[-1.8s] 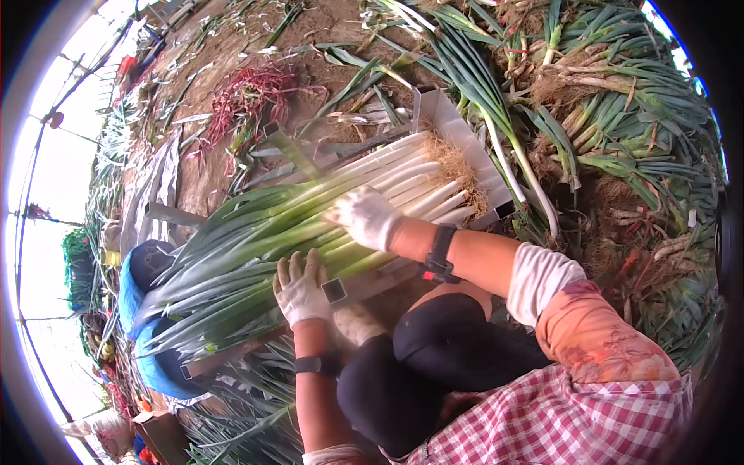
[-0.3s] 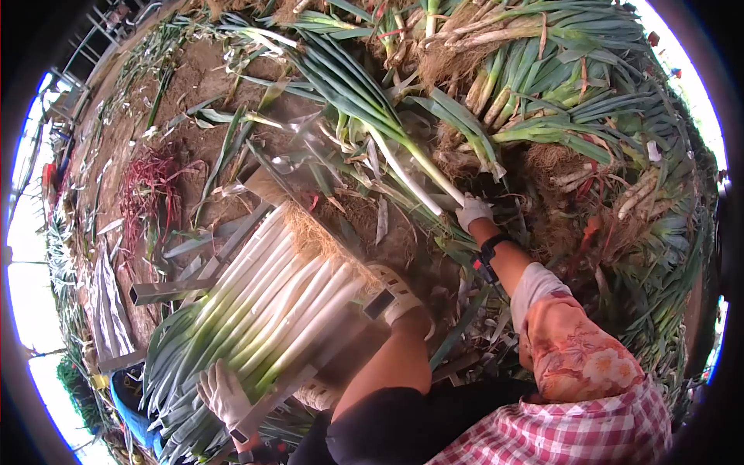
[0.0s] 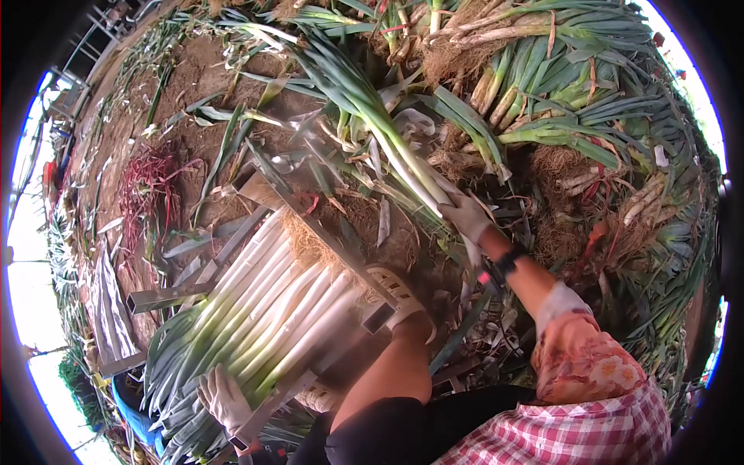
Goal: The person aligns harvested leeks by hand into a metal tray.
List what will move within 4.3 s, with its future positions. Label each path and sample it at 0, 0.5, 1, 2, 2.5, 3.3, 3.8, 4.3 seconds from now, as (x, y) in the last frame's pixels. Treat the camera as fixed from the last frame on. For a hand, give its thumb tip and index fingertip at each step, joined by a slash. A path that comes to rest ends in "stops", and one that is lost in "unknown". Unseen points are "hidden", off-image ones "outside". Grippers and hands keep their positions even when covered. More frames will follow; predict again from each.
leek with long white stalk: (393, 137) (394, 97) (88, 198) (238, 336) (245, 331) stops
leek with long white stalk: (374, 130) (374, 130) (374, 130) (374, 130) (374, 130) (359, 132) (360, 140) (49, 293)
right hand: (441, 212)/(441, 198) (452, 173)/(445, 195) (50, 324)/(35, 280) (266, 323)/(259, 297) (335, 425)/(325, 412) (398, 211)/(402, 208) (398, 188)/(390, 182) (86, 309)/(70, 277)

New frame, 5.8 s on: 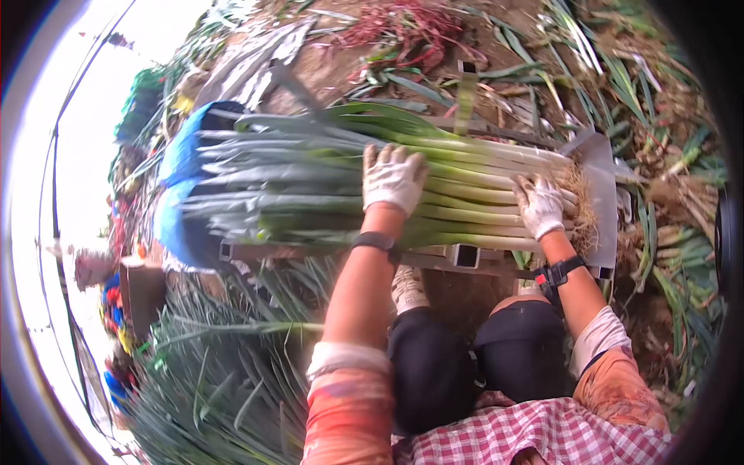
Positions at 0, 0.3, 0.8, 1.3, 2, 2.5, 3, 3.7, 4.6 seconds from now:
leek with long leaves: (291, 327) (291, 327) (291, 327) (281, 328) (107, 417) (391, 19) (450, 149) (438, 149) hidden
left hand: (425, 169)/(419, 157) (390, 250)/(383, 219) (328, 363)/(328, 359) (307, 317)/(310, 317) (160, 377)/(139, 333) (420, 142)/(404, 112) (429, 180)/(423, 161) (423, 154)/(415, 136) (382, 314)/(378, 316)
right hand: (517, 191)/(517, 178) (521, 181)/(523, 162) (533, 195)/(533, 174) (581, 250)/(575, 234) (309, 426)/(248, 353) (542, 89)/(529, 52) (510, 171)/(502, 159) (507, 177)/(514, 173) (542, 203)/(543, 181)

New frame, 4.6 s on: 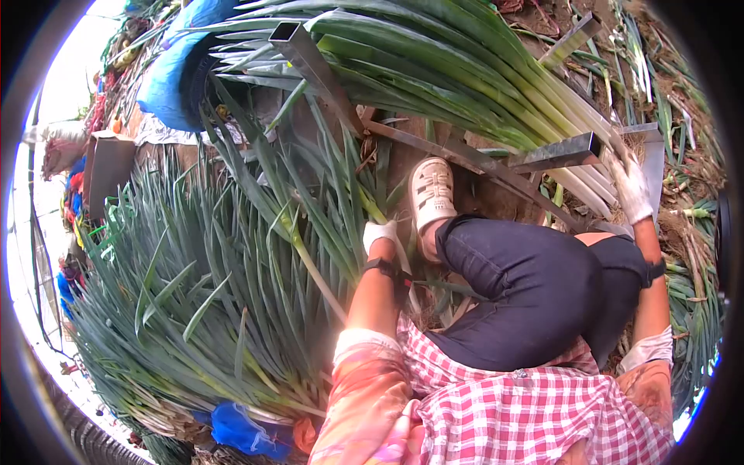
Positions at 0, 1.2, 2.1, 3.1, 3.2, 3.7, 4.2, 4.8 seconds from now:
leek with curved white stalk: (374, 212) (501, 120) (536, 58) (546, 68) (545, 68) (545, 68) (545, 68) hidden
left hand: (393, 221)/(384, 224) (254, 122)/(300, 83) (549, 22)/(541, 1) (538, 57)/(525, 48) (538, 56)/(524, 49) (537, 53)/(523, 48) (534, 58)/(524, 47) (393, 109)/(384, 87)
right hand: (613, 157)/(614, 141) (685, 273)/(682, 217) (606, 122)/(602, 120) (611, 134)/(608, 132) (612, 136)/(609, 134) (657, 197)/(658, 192) (614, 157)/(614, 156) (631, 159)/(627, 141)

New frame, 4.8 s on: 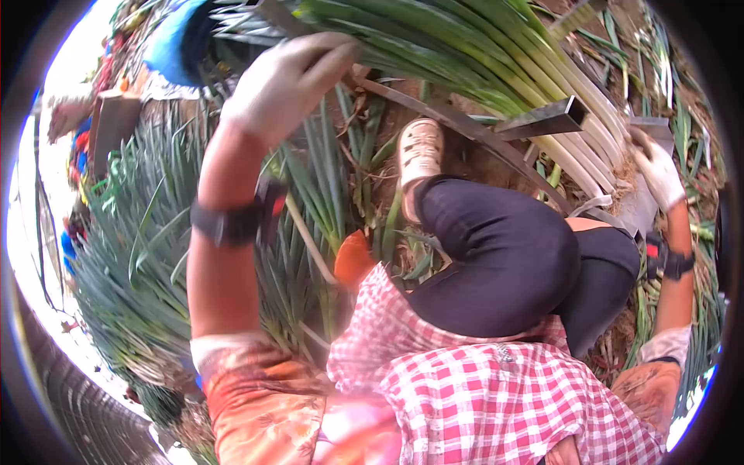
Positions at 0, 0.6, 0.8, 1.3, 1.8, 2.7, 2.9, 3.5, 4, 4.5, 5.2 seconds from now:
leek with straight white stalk: (338, 244) (336, 243) (319, 241) (96, 291) hidden outside outside (515, 26) (518, 32) (506, 25) (495, 23)
left hand: (348, 63)/(346, 44) (349, 253)/(335, 245) (326, 243)/(320, 240) (81, 265)/(86, 256) unknown
right hand: (634, 148)/(632, 130) (663, 234)/(662, 213) (667, 244)/(665, 223) (677, 248)/(668, 176) unknown

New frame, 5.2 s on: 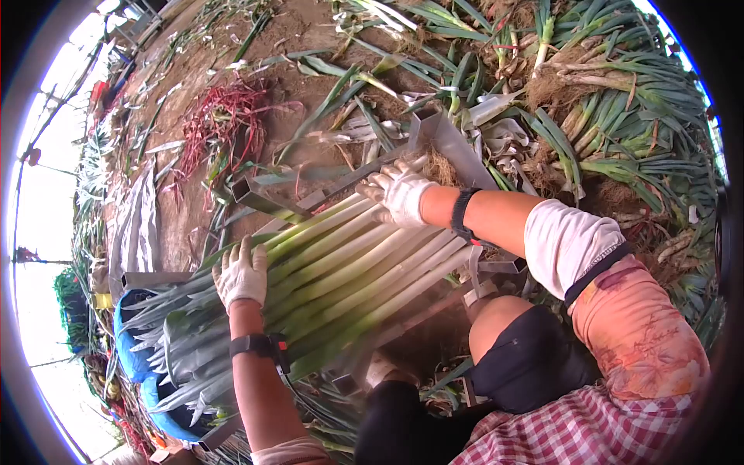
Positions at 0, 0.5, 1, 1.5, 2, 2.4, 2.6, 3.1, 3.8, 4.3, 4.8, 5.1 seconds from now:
leek with long white stalk: (333, 446) (333, 446) (333, 446) (333, 446) (335, 438) (292, 453) outside outside (220, 258) (291, 231) (279, 235) hidden
left hand: (261, 248)/(245, 238) (253, 247)/(250, 243) (202, 273)/(201, 272) (242, 428)/(229, 414) (384, 452)/(380, 453) outside/(336, 459) outside outside (187, 279)/(185, 293) (279, 244)/(266, 236) (274, 242)/(260, 225) (268, 429)/(255, 418)
right hand: (377, 213)/(363, 184) (377, 212)/(361, 186) (378, 210)/(360, 185) (386, 207)/(373, 178) (464, 233)/(452, 203) (383, 451)/(353, 417) outside outside (381, 183)/(351, 169) (395, 177)/(396, 171) (396, 172)/(384, 173) (406, 153)/(383, 146)

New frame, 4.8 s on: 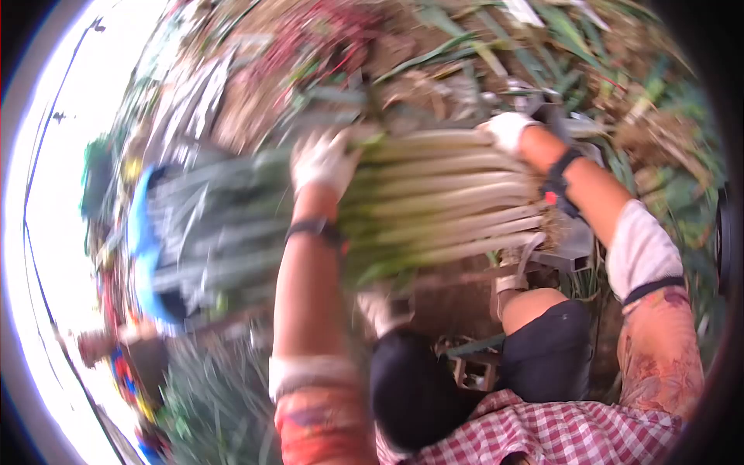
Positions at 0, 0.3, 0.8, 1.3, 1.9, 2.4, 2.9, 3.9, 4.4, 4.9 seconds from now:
pair of leeks: hidden hidden hidden hidden (385, 426) outside outside (268, 442) (270, 428) (260, 445)
left hand: (359, 150)/(350, 129) (271, 337)/(262, 321) (389, 437)/(383, 437) (394, 433)/(383, 434) (396, 428)/(381, 427) outside outside (249, 417)/(259, 407) (252, 406)/(255, 395) (240, 435)/(241, 419)
right hand: (492, 139)/(480, 135) (505, 127)/(485, 112) (582, 110)/(564, 87) (595, 173)/(581, 142) (602, 246)/(598, 199) (454, 297)/(436, 245) outside (354, 448)/(320, 438) (347, 432)/(333, 425) (325, 433)/(319, 423)

